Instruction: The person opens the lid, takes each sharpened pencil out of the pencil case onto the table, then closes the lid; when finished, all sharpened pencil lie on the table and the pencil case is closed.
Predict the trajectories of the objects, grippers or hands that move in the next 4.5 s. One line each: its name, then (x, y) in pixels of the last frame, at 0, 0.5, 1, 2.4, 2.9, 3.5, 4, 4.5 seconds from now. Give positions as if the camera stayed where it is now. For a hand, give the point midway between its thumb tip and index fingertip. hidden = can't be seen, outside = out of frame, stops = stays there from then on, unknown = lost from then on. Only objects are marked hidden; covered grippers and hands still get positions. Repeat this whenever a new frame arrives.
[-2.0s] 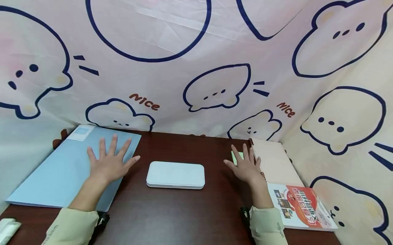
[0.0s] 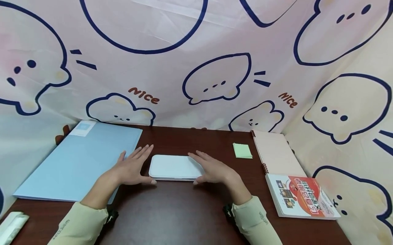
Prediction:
white hinged pencil case: (177, 168) (176, 168) (176, 167) (178, 163) (179, 160) stops
right hand: (187, 168) (187, 169) (187, 170) (190, 144) (192, 134) (197, 145) (192, 145) unknown

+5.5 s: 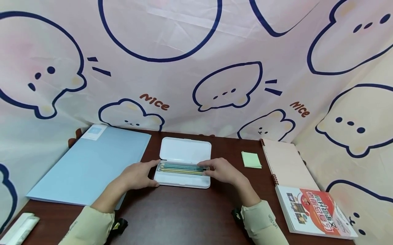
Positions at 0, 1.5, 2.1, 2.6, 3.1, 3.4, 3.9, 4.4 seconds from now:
yellow pencil: (181, 172) (180, 172) (199, 164) (224, 161) (231, 167) stops
right hand: (197, 170) (195, 174) (213, 165) (235, 163) (242, 167) (242, 169) (241, 170) (233, 162)

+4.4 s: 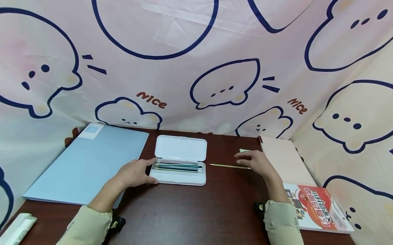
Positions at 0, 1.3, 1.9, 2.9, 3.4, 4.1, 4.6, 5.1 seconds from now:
teal pencil: (177, 165) (178, 166) (192, 160) (229, 168) stops
right hand: (231, 160) (189, 165) (206, 162) (240, 168) (240, 169) (212, 160) (195, 165) (189, 172)

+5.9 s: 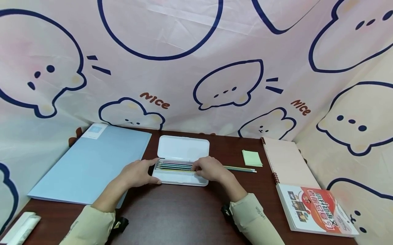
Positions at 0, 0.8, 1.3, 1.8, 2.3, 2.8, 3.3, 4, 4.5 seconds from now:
yellow pencil: (179, 170) (200, 162) (225, 164) (239, 166) (239, 171) (233, 170) stops
right hand: (189, 172) (212, 164) (233, 165) (247, 168) (249, 172) (244, 171) (242, 164) (209, 161) (188, 169)

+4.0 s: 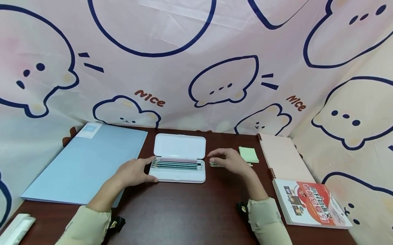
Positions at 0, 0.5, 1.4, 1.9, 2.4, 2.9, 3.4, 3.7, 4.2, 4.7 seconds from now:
teal pencil: (176, 167) (176, 167) (175, 169) (175, 168) (192, 160) (212, 160) (226, 160) (229, 159) (229, 166) (229, 168)
right hand: (205, 158) (184, 167) (185, 172) (186, 171) (201, 164) (221, 164) (234, 163) (238, 163) (239, 167) (240, 170)

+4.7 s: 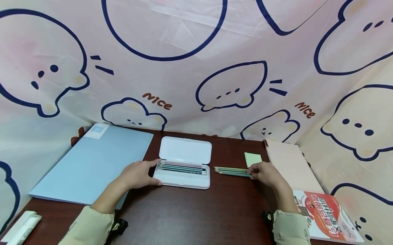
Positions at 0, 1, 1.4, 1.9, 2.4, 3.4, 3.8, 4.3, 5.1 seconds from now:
dark blue pencil: (182, 169) (182, 169) (182, 169) (182, 169) (181, 170) (193, 164) (206, 164) (222, 166) (235, 174)
right hand: (246, 175) (242, 173) (224, 164) (198, 166) (193, 176) (206, 168) (218, 167) (231, 169) (246, 172)

